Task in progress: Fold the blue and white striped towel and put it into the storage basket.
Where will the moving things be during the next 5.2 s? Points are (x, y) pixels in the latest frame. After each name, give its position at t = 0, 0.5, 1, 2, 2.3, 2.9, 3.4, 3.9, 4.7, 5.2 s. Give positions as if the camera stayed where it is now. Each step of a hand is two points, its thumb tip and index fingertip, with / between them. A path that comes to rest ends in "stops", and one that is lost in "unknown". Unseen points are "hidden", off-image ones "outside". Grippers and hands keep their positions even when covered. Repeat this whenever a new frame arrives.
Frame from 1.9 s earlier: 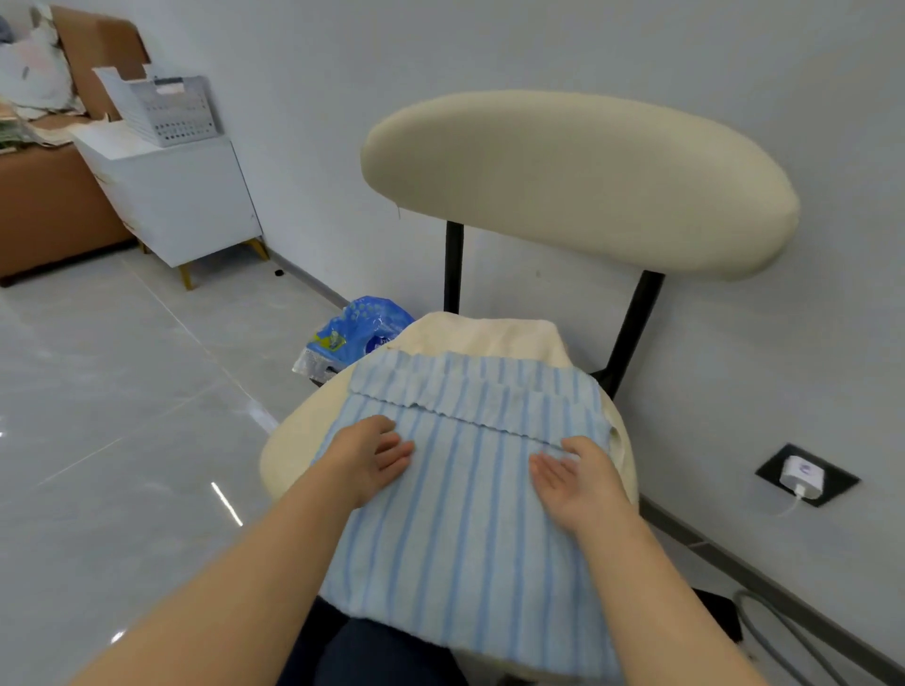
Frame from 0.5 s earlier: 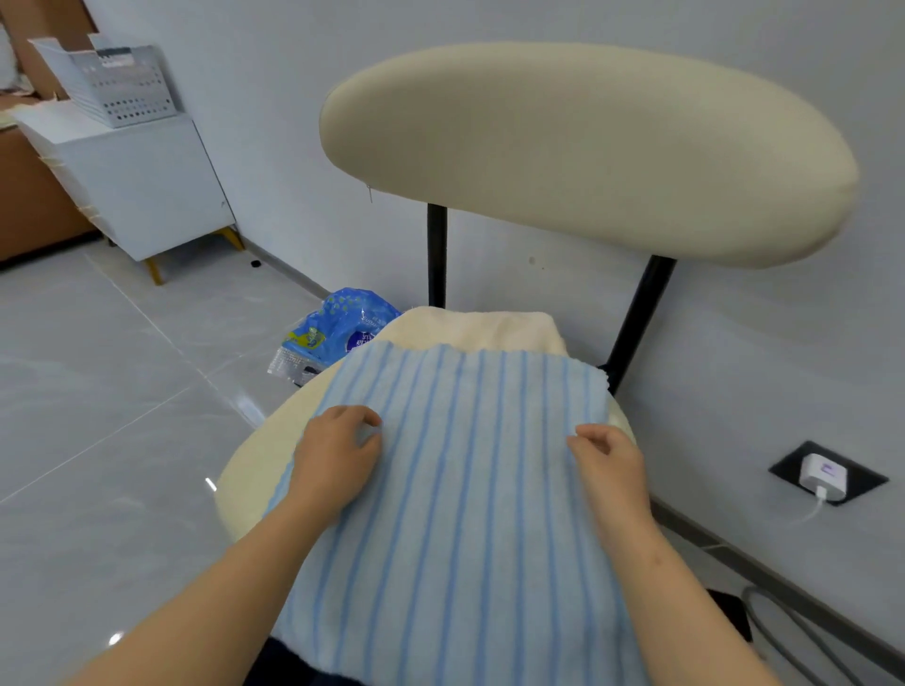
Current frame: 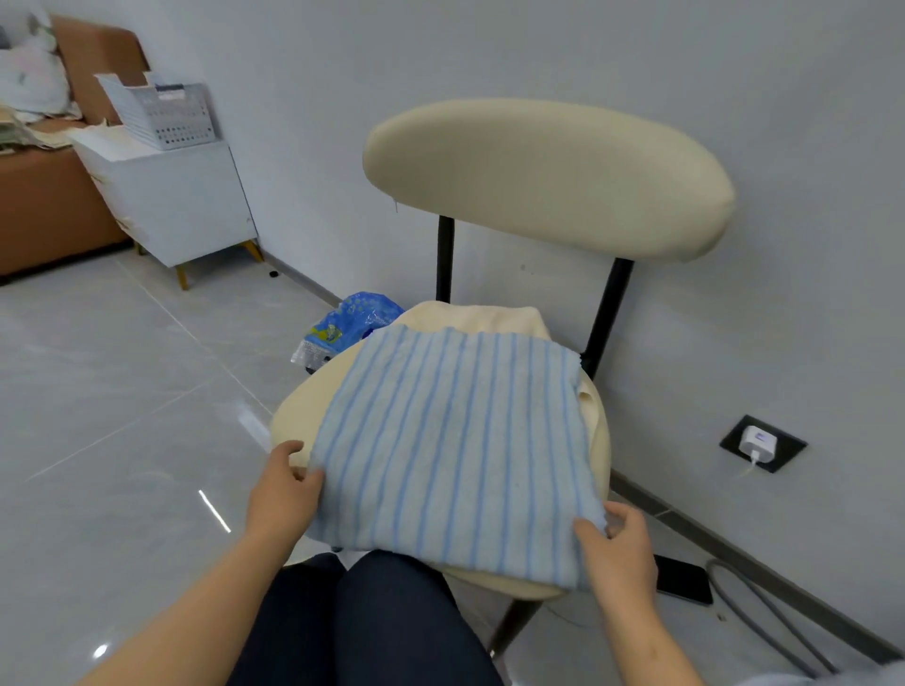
blue and white striped towel: (455, 446) (456, 451) (456, 452) (454, 460) (456, 461) (462, 460) (464, 431) (461, 380) (467, 379) (457, 447)
left hand: (316, 466)/(303, 444) (320, 497)/(310, 512) (330, 499)/(328, 506) (321, 516)/(312, 517) (315, 489)/(317, 492) (279, 471)/(277, 473) (306, 417)/(316, 413) (351, 322)/(357, 320) (371, 364)/(360, 360) (360, 395)/(328, 371)
right hand: (578, 520)/(597, 504) (578, 537)/(585, 562) (589, 554)/(586, 571) (573, 559)/(584, 571) (589, 548)/(591, 533) (642, 549)/(657, 512) (623, 489)/(615, 476) (602, 343)/(587, 349) (571, 387)/(575, 378) (577, 421)/(604, 398)

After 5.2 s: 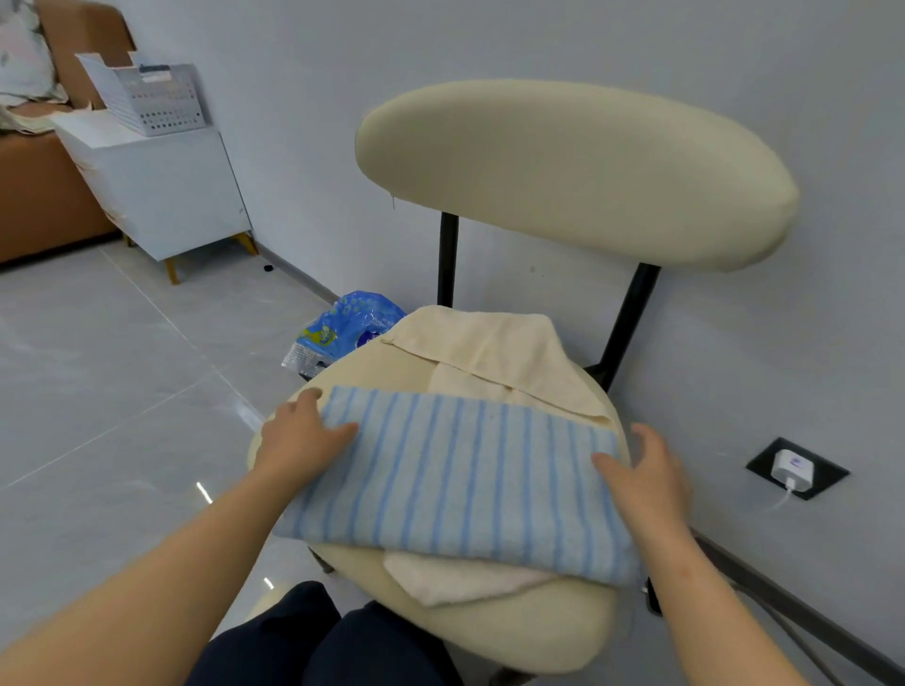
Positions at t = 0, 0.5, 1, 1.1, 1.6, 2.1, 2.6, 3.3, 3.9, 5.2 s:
blue and white striped towel: (460, 481) (454, 487) (464, 490) (467, 495) (471, 551) (468, 505) (464, 487) (466, 487) (469, 486) (420, 475)
left hand: (349, 419)/(315, 389) (396, 392)/(393, 397) (352, 422)/(362, 418) (324, 429)/(339, 423) (222, 507)/(258, 492) (317, 402)/(327, 396) (343, 388)/(349, 391) (462, 489)/(453, 431) (472, 432)/(472, 397) (426, 341)/(439, 350)
right hand: (597, 454)/(628, 426) (542, 418)/(543, 420) (583, 443)/(568, 439) (605, 453)/(601, 456) (712, 598)/(677, 564) (630, 464)/(637, 471) (605, 421)/(609, 428) (484, 478)/(499, 437) (500, 471)/(494, 428) (533, 447)/(513, 475)

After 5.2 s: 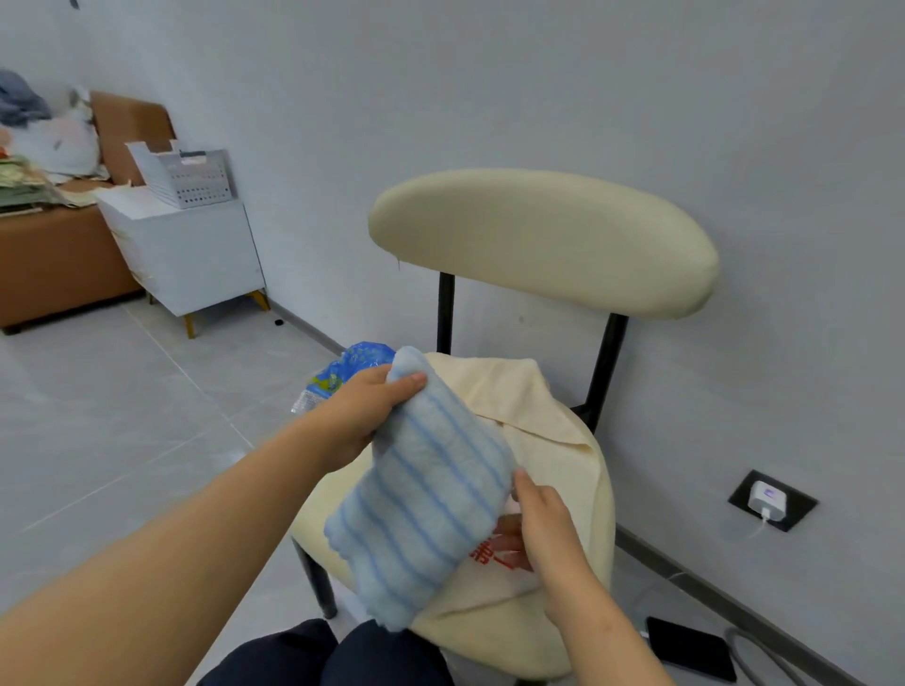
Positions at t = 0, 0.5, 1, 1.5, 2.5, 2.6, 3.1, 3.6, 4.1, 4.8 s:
blue and white striped towel: (421, 488) (450, 482) (452, 492) (463, 491) (457, 486) (455, 487) (459, 488) (454, 480) stops
left hand: (427, 375)/(437, 382) (403, 444)/(406, 401) (399, 417)/(410, 401) (427, 449)/(421, 420) (405, 417)/(432, 436) (405, 416)/(439, 439) (415, 459)/(413, 459) (415, 412)/(420, 428) (401, 406)/(395, 421) (412, 423)/(432, 433)
right hand: (517, 465)/(501, 491) (511, 452)/(528, 390) (526, 433)/(544, 422) (518, 424)/(526, 430) (520, 452)/(508, 446) (521, 461)/(504, 453) (506, 472)/(494, 473) (497, 430)/(468, 420) (485, 426)/(444, 406) (493, 436)/(455, 421)

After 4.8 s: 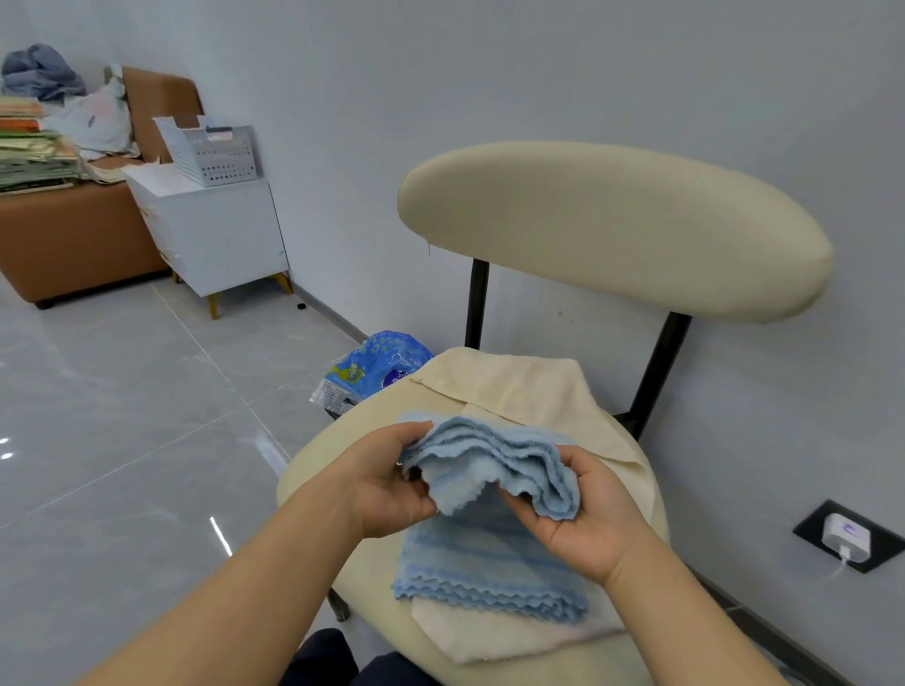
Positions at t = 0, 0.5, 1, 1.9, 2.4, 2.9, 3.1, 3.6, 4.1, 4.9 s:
blue and white striped towel: (488, 512) (493, 516) (492, 521) (498, 529) (496, 525) (483, 494) (479, 421) (288, 186) (105, 103) (138, 75)
left hand: (442, 435)/(464, 449) (442, 470)/(450, 472) (443, 468)/(439, 486) (445, 470)/(407, 418) (481, 495)/(442, 454) (470, 492)/(444, 490) (458, 433)/(443, 434) (274, 204)/(280, 216) (102, 102)/(109, 124) (127, 69)/(129, 81)
right hand: (547, 468)/(494, 438) (537, 511)/(548, 494) (542, 523)/(553, 473) (565, 501)/(571, 467) (513, 501)/(572, 471) (511, 502)/(545, 486) (521, 458)/(534, 445) (351, 202)/(366, 223) (150, 121)/(175, 144) (166, 84)/(169, 86)

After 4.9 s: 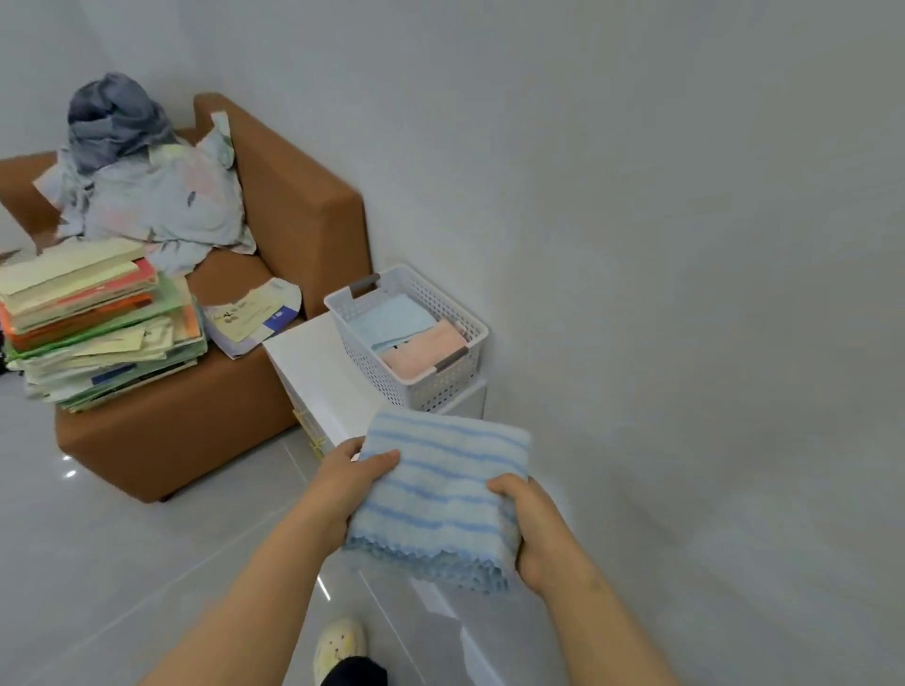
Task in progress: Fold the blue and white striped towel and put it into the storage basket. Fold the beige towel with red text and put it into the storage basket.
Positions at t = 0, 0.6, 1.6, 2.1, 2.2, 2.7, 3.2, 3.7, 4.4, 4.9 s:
blue and white striped towel: (441, 495) (397, 300) (384, 293) (390, 309) (391, 307) (379, 278) hidden hidden hidden hidden
left hand: (401, 447)/(387, 439) (376, 282)/(369, 272) (371, 298)/(378, 296) (396, 331)/(412, 311) (397, 328)/(410, 310) (449, 317)/(462, 323) (656, 584)/(678, 591) outside unknown
right hand: (486, 488)/(480, 469) (428, 305)/(443, 299) (421, 299)/(420, 288) (421, 321)/(438, 317) (425, 319)/(440, 314) (468, 343)/(471, 345) outside outside unknown

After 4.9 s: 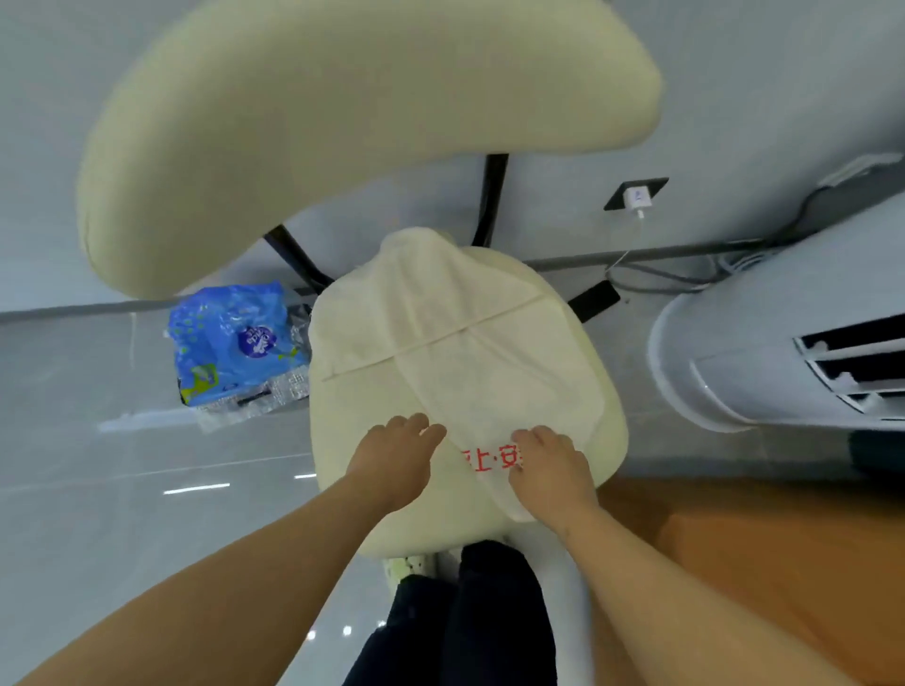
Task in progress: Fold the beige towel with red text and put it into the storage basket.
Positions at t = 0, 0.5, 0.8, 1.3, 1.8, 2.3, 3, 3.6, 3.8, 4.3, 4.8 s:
beige towel with red text: (467, 361) (467, 361) (467, 361) (485, 386) (518, 425) (491, 409) (532, 427) (530, 434) (523, 411) (509, 386) (499, 399)
left hand: (422, 448)/(439, 419) (477, 434)/(458, 399) (476, 433)/(457, 405) (502, 462)/(482, 444) (477, 460)/(476, 445) (449, 421)/(437, 412) (448, 438)/(434, 414) (484, 396)/(489, 390) (450, 427)/(438, 423) (419, 365)/(363, 348) (419, 455)/(408, 438)
right hand: (515, 455)/(512, 423) (517, 433)/(519, 390) (516, 433)/(516, 398) (550, 457)/(542, 449) (552, 419)/(543, 421) (478, 399)/(458, 369) (570, 397)/(555, 438) (516, 425)/(496, 398) (513, 353)/(512, 363) (484, 311)/(481, 254) (505, 419)/(478, 411)

